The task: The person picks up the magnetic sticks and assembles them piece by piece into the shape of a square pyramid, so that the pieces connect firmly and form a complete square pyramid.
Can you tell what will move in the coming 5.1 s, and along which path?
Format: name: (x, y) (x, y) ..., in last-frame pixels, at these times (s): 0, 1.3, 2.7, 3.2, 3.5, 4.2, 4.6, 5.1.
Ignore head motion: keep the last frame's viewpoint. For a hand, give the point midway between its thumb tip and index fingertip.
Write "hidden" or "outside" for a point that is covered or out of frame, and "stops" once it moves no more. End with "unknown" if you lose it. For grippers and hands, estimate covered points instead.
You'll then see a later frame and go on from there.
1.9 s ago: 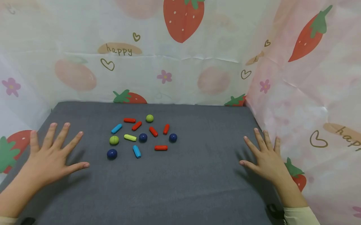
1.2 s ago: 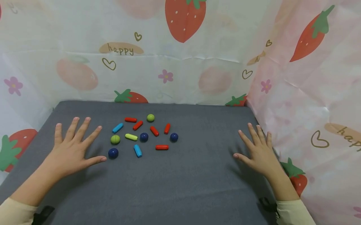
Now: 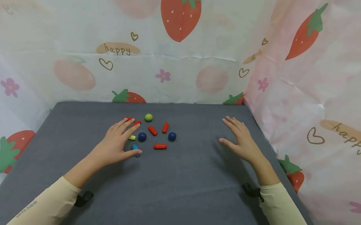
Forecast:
red magnetic stick: (160, 147) (160, 147) (161, 146) (161, 145) (161, 143) (165, 140) (170, 141) (172, 142)
dark blue magnetic ball: (172, 136) (172, 136) (172, 136) (172, 136) (172, 136) (176, 138) (181, 141) (182, 141)
left hand: (141, 137) (161, 141) (161, 145) (162, 143) (162, 143) (165, 140) (170, 140) (172, 140)
right hand: (216, 130) (190, 128) (173, 130) (170, 133) (169, 134) (173, 136) (177, 139) (178, 139)

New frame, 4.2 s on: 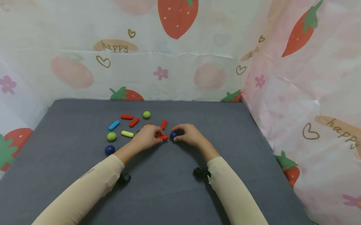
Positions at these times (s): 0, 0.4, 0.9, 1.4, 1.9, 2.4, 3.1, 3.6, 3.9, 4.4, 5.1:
red magnetic stick: (163, 137) (168, 138) stops
dark blue magnetic ball: (174, 136) (179, 138) stops
dark blue magnetic ball: (139, 133) (139, 133) (139, 133) (139, 133) (139, 133) (141, 133) (140, 133) (142, 133) (146, 133) (153, 138) (160, 139)
left hand: (163, 137) (168, 137) (170, 138) (163, 132) (145, 127) (141, 130) (142, 132) (144, 132) (148, 133) (155, 136) (160, 138)

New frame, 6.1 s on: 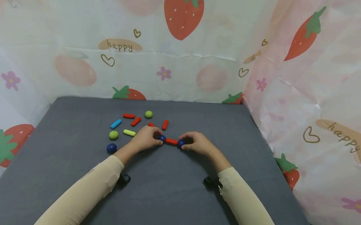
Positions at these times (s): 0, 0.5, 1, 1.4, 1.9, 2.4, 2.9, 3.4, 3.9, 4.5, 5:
dark blue magnetic ball: (181, 144) (180, 150) (176, 154) (175, 157) stops
dark blue magnetic ball: (162, 139) (166, 137) (170, 137) (173, 137) stops
left hand: (162, 137) (165, 136) (169, 135) (172, 135) (171, 135) (171, 135) (169, 134) (154, 131) (139, 138) (138, 142) (142, 141)
right hand: (178, 141) (178, 147) (176, 151) (174, 153) (176, 140) (172, 135) stops

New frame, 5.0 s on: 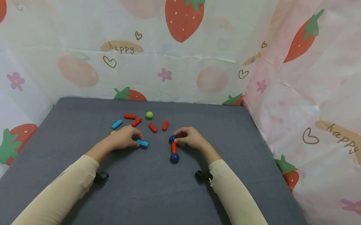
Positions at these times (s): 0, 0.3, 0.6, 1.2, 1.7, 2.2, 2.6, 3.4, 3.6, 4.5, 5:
light blue magnetic stick: (142, 143) (149, 139) (155, 137) (164, 140) stops
left hand: (142, 141) (149, 138) (154, 137) (162, 139) (162, 139) (163, 138) (160, 137) (133, 137) (125, 138) (118, 146) (118, 145)

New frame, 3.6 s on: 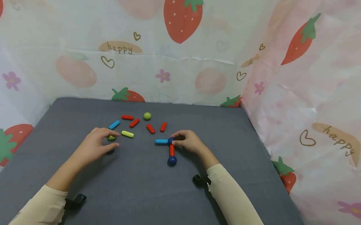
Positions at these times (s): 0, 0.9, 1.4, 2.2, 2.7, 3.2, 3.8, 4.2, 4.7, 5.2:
red magnetic stick: (172, 151) (172, 151) (172, 151) (172, 151) (173, 151) (173, 151) (173, 151) (171, 153) (167, 157) (160, 161)
dark blue magnetic ball: (172, 161) (172, 161) (173, 162) (173, 161) (173, 161) (173, 161) (172, 161) (168, 164) (161, 166) (148, 166)
dark blue magnetic ball: (171, 142) (172, 142) (172, 142) (172, 142) (172, 142) (172, 142) (172, 142) (173, 144) (172, 148) (169, 154)
dark blue magnetic ball: (111, 151) (110, 149) (111, 148) (128, 139) (143, 139) (152, 142) (152, 140) (154, 140) (155, 139) (159, 139)
left hand: (122, 139) (115, 147) (115, 146) (131, 138) (144, 138) (152, 139) (153, 139) (154, 138) (155, 137) (159, 137)
right hand: (170, 138) (171, 139) (171, 139) (171, 139) (171, 139) (171, 138) (171, 138) (172, 141) (171, 145) (168, 152)

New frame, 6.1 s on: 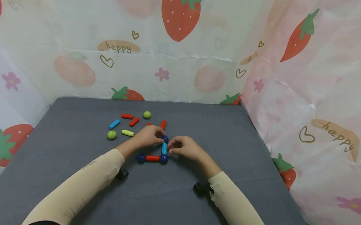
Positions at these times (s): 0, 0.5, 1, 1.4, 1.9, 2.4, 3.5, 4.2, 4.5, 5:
yellow-green magnetic stick: (127, 133) (127, 133) (127, 133) (127, 133) (127, 133) (128, 133) (130, 131) (146, 133) (152, 136) (157, 140)
left hand: (164, 137) (165, 137) (164, 138) (159, 139) (140, 131) (132, 131) (132, 130) (148, 132) (153, 135) (156, 139)
right hand: (167, 146) (169, 136) (166, 136) stops

